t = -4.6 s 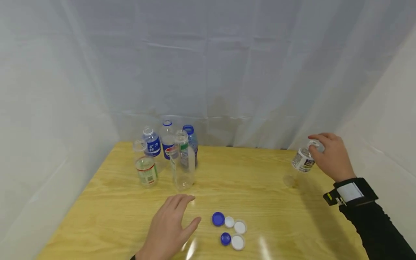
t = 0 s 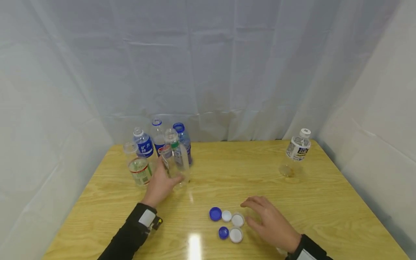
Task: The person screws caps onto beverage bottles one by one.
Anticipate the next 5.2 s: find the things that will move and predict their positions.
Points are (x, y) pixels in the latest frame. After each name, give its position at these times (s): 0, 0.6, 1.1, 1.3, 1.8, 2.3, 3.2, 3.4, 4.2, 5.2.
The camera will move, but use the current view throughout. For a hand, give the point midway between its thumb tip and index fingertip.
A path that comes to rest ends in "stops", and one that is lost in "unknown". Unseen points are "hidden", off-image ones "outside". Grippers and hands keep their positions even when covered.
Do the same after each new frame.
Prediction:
large clear bottle with green and white label: (176, 162) (175, 161) (175, 159) (175, 162) (179, 170) (183, 178) (185, 180) (186, 180) (192, 183) (200, 190)
wide white bottle cap: (238, 220) (238, 220) (238, 220) (238, 220) (238, 220) (238, 220) (238, 219) (238, 219) (240, 217) (244, 198)
left hand: (169, 162) (171, 164) (171, 163) (171, 164) (175, 174) (176, 184) (178, 186) (178, 187) (182, 191) (187, 195)
right hand: (237, 208) (235, 209) (233, 209) (233, 209) (231, 209) (227, 212) (226, 219) (227, 219) (227, 213) (232, 197)

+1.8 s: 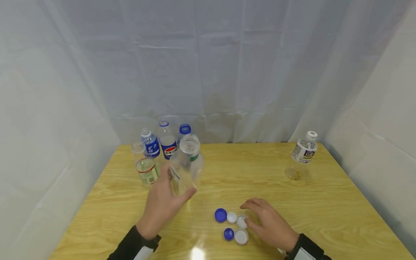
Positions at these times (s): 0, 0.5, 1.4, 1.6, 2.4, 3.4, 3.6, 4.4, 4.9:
large clear bottle with green and white label: (186, 170) (189, 178) (191, 180) (192, 180) (198, 184) (206, 191) (207, 192) (214, 198) (218, 202)
wide white bottle cap: (242, 222) (242, 222) (243, 221) (243, 221) (245, 218) (250, 199) (249, 196) (251, 187) (248, 191)
left hand: (182, 175) (183, 184) (184, 186) (184, 187) (188, 191) (193, 195) (194, 196) (198, 203) (201, 205)
right hand: (236, 211) (233, 213) (231, 220) (232, 221) (233, 214) (238, 198) (240, 195) (247, 193) (239, 188)

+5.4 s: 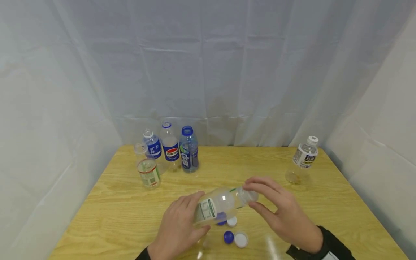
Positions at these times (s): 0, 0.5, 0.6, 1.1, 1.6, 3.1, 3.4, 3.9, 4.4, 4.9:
large clear bottle with green and white label: (220, 205) (221, 207) (221, 206) (222, 208) (222, 207) (224, 207) (223, 207) (224, 205) (231, 199) (254, 191)
wide white bottle cap: (251, 195) (254, 197) (255, 198) (257, 198) (254, 198) (260, 199) (259, 197) (260, 195) (265, 187) (288, 172)
left hand: (202, 207) (202, 208) (202, 209) (205, 208) (203, 208) (207, 208) (207, 207) (207, 204) (212, 201) (209, 201)
right hand: (240, 195) (240, 195) (240, 195) (244, 194) (244, 197) (247, 197) (246, 195) (246, 193) (251, 185) (272, 170)

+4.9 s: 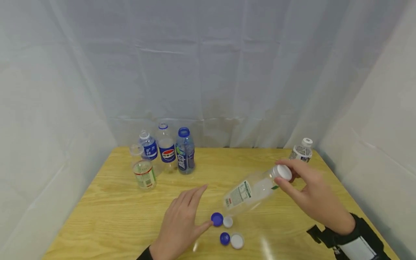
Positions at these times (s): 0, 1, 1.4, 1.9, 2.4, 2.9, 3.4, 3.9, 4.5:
large clear bottle with green and white label: (252, 191) (288, 178) (293, 175) stops
wide white bottle cap: (283, 173) (309, 152) (316, 150) stops
left hand: (205, 202) (188, 200) (185, 200) (184, 200) (182, 201) (183, 202) (184, 202) stops
right hand: (268, 171) (296, 151) (301, 148) (302, 147) (303, 147) (302, 148) (283, 157) (256, 174) (242, 189)

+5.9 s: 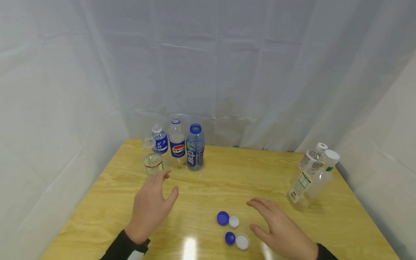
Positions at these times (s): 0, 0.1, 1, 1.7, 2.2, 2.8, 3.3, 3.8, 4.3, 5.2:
clear bottle with red-edged pale green label: (153, 162) (153, 162) (153, 162) (153, 162) (153, 163) (153, 163) (153, 164) (154, 165) (160, 169) (175, 177)
left hand: (170, 178) (165, 174) (142, 160) (145, 159) (147, 158) (147, 159) (149, 162) (150, 164) (157, 168) (171, 177)
right hand: (240, 212) (240, 212) (241, 218) (237, 227) (235, 230) (232, 231) stops

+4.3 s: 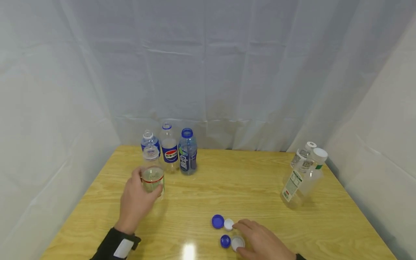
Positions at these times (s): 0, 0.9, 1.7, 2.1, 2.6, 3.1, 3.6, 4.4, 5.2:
clear bottle with red-edged pale green label: (152, 176) (167, 183) (177, 191) (179, 194) (180, 196) (181, 197) (182, 199) (188, 204) (197, 211)
wide white bottle cap: (238, 243) (238, 243) (238, 243) (238, 243) (238, 244) (237, 244) (238, 245) (242, 227) (243, 207)
left hand: (149, 174) (163, 183) (173, 191) (174, 193) (175, 195) (176, 196) (177, 198) (183, 203) (190, 210)
right hand: (227, 236) (227, 236) (226, 237) (225, 238) (225, 240) (226, 242) (229, 244) (229, 222) (236, 209)

